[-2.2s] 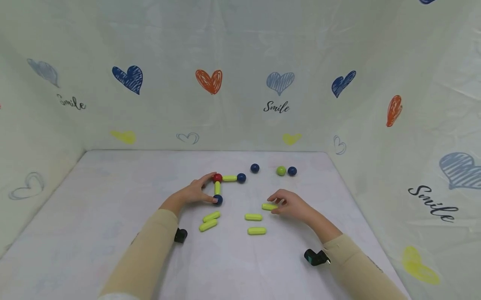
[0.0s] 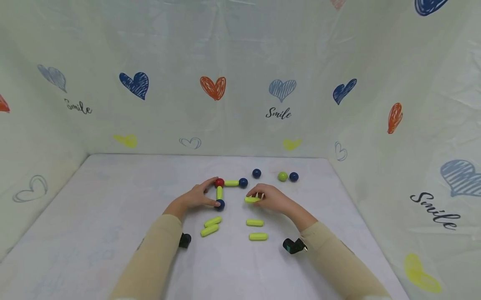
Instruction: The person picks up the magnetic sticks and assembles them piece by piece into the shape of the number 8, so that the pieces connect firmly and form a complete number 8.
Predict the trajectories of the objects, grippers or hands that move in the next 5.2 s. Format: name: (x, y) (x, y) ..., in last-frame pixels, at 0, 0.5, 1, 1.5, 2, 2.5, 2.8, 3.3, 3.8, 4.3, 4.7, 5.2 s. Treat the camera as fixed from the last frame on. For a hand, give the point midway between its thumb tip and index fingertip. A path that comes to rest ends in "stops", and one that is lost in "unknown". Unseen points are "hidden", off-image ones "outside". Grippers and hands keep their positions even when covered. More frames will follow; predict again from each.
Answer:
lime green magnetic stick: (253, 199) (244, 198) (237, 200) (234, 203) stops
right hand: (248, 202) (238, 201) (232, 203) (229, 205) (228, 207) (228, 206) (231, 202) (242, 188) (249, 178) stops

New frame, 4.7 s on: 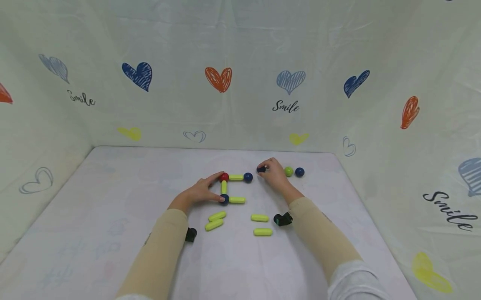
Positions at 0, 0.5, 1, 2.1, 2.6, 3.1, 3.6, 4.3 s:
dark blue magnetic ball: (262, 168) (261, 171) (262, 174) (256, 188) (255, 194) (253, 198) stops
right hand: (256, 172) (257, 174) (258, 177) (252, 193) (250, 198) (248, 202) stops

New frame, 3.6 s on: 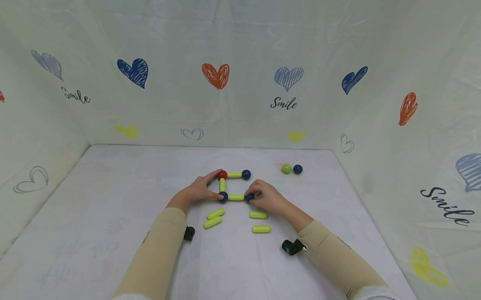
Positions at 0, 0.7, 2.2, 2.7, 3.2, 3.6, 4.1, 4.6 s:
lime green magnetic stick: (259, 215) (259, 215) (259, 215) (258, 215) (258, 214) (257, 208) (253, 194) (251, 184)
right hand: (245, 201) (245, 199) (255, 211) (253, 218) (252, 219) (251, 211) (248, 196) (246, 184)

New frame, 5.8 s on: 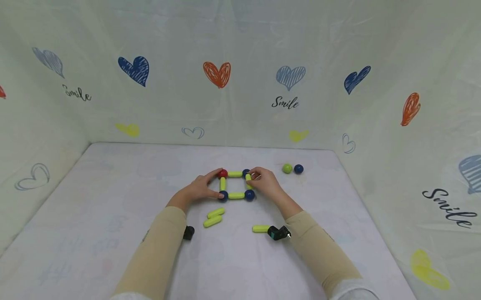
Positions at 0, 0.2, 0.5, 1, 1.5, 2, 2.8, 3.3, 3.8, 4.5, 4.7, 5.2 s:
lime green magnetic stick: (262, 228) (262, 228) (262, 228) (262, 228) (262, 228) (262, 228) (262, 228) (262, 228) (261, 228) (256, 221) (250, 214) (239, 207)
right hand: (245, 179) (245, 180) (245, 180) (245, 181) (245, 181) (247, 184) (240, 204) (248, 224) (254, 233) (250, 225) (244, 217) (233, 208)

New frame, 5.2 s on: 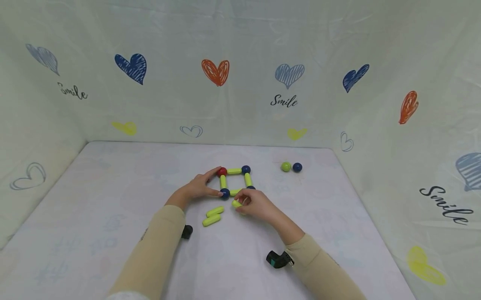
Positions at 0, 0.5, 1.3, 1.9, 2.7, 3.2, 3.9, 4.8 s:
lime green magnetic stick: (238, 206) (234, 206) (228, 207) stops
right hand: (232, 207) (227, 204) (223, 205) (223, 203) (243, 191) (260, 181) (279, 172) (294, 168)

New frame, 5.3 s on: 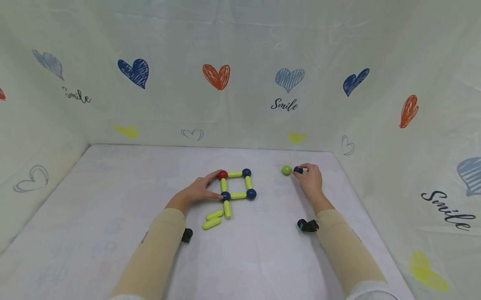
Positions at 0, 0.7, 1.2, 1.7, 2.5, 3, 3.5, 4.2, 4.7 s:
dark blue magnetic ball: (298, 170) (298, 171) (296, 179) (291, 190) (280, 202) (273, 208) (265, 211) (253, 217) (243, 220)
right hand: (296, 171) (295, 173) (294, 182) (288, 191) (275, 201) (268, 207) (258, 213) (246, 220) (238, 223)

